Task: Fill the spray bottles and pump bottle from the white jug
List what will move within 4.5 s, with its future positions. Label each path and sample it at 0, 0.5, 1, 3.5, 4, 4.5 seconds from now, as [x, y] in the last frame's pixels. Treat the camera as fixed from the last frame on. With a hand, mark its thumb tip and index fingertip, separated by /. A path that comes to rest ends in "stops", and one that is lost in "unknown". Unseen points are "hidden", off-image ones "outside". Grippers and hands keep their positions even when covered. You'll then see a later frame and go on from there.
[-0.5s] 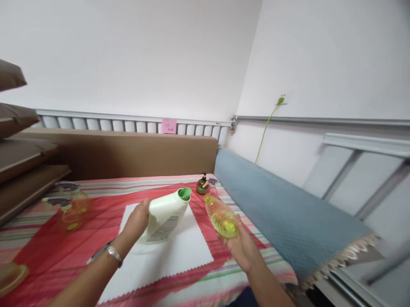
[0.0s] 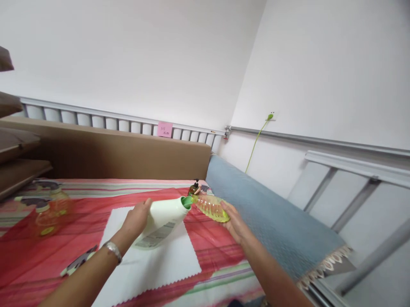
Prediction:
yellow ribbed spray bottle body: [211, 208] [213, 202] [211, 196] [191, 281] [179, 296] outside
grey and pale green trigger spray head: [79, 261] [79, 261] [79, 261] hidden [65, 275] [60, 275]
white jug with green spout: [160, 221] [161, 221] [161, 221] [137, 221] stops
right hand: [222, 202]/[218, 201] [218, 195]/[220, 193] [214, 191]/[220, 185] [196, 262]/[189, 267] unknown

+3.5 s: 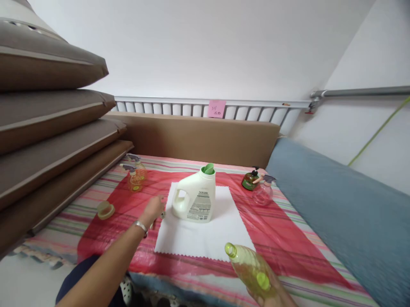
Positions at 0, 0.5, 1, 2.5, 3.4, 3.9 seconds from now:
yellow ribbed spray bottle body: [251, 269] [239, 278] [223, 288] [199, 251] [194, 260] [194, 260]
grey and pale green trigger spray head: hidden [150, 219] [149, 217] [165, 214] stops

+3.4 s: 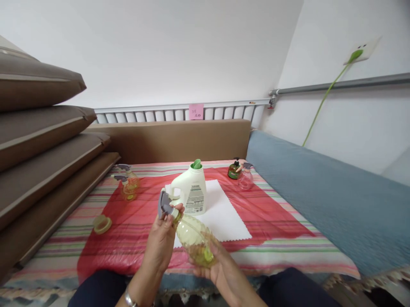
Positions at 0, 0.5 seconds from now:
right hand: [210, 238]/[199, 233] [209, 250]/[199, 234]

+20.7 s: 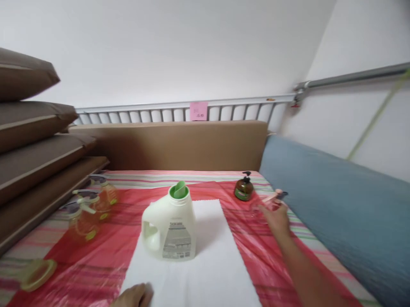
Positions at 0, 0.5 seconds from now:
pink spray bottle: [266, 208] [258, 209]
right hand: [257, 203]/[271, 201] [258, 201]/[260, 201]

